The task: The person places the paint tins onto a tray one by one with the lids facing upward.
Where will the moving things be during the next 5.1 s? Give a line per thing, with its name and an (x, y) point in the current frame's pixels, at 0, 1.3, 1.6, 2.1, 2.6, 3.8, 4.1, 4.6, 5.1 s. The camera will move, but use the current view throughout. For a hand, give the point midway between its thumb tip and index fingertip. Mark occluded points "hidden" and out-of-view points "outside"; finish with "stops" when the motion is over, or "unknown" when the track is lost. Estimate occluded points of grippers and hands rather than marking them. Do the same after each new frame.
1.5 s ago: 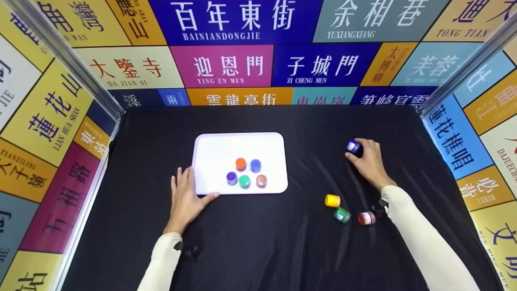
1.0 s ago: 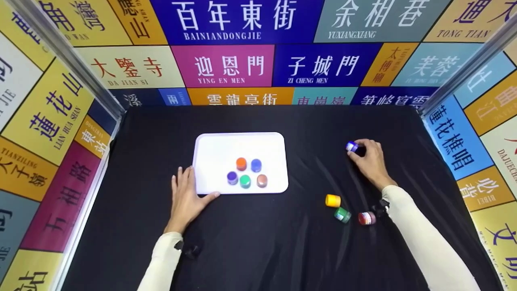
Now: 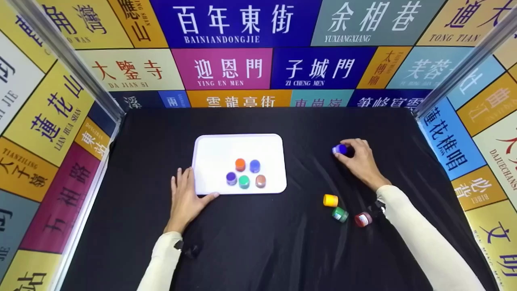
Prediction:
dark blue paint tin: (340, 150) (297, 155) (288, 159) (274, 164) (269, 167) stops
right hand: (343, 145) (299, 151) (289, 156) (277, 161) (272, 164) (300, 166) (305, 172) (314, 176) (320, 188)

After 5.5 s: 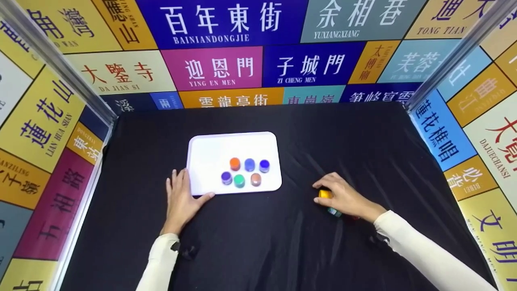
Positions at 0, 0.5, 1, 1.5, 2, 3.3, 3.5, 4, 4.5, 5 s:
yellow paint tin: (326, 195) (326, 196) (325, 195) (325, 195) (321, 187) (286, 158) (281, 153) (265, 146) (251, 144) (244, 148)
right hand: (318, 191) (321, 194) (324, 192) (326, 194) (319, 185) (288, 157) (283, 152) (267, 145) (254, 142) (246, 146)

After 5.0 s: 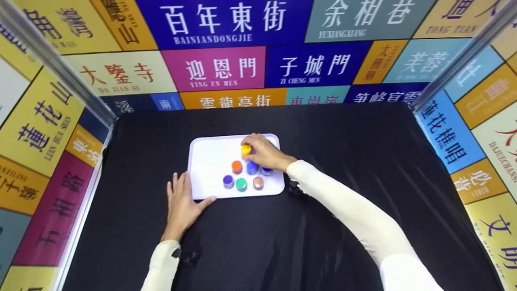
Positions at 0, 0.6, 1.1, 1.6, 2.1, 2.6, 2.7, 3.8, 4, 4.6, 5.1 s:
right hand: (249, 148) (247, 148) (247, 149) (262, 147) (280, 151) (293, 160) (297, 162) (325, 192) (327, 198) (334, 205) (337, 206)

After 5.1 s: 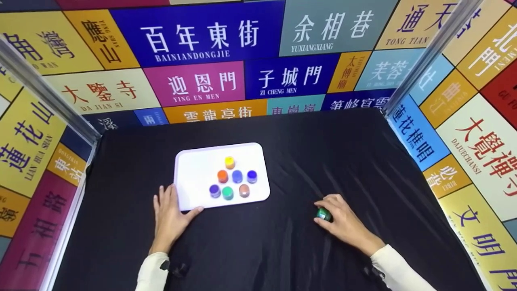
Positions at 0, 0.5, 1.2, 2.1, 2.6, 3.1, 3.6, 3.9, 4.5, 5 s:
dark green paint tin: (323, 214) (323, 214) (324, 214) (313, 200) (302, 186) (285, 176) (275, 167) (269, 164) (257, 161) (246, 162)
right hand: (319, 208) (322, 209) (326, 211) (314, 196) (303, 183) (288, 172) (277, 164) (272, 161) (259, 158) (248, 158)

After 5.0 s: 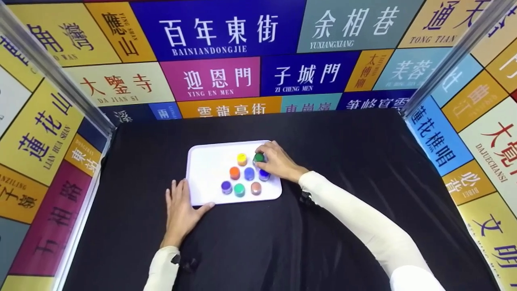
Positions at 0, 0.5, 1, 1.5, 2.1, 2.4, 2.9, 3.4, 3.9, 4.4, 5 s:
right hand: (261, 156) (257, 157) (272, 155) (294, 158) (318, 171) (325, 179) (339, 194) (348, 205) (355, 211) (359, 215) (363, 214)

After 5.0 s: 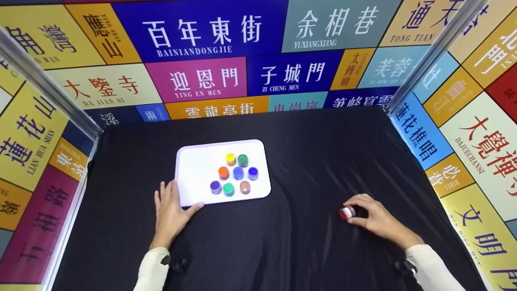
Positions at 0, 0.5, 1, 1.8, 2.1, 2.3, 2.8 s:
dark red paint tin: (347, 213) (339, 202) (321, 187) (286, 174) (277, 171) (273, 168) (267, 163)
right hand: (350, 209) (342, 200) (325, 186) (290, 173) (280, 169) (276, 166) (269, 161)

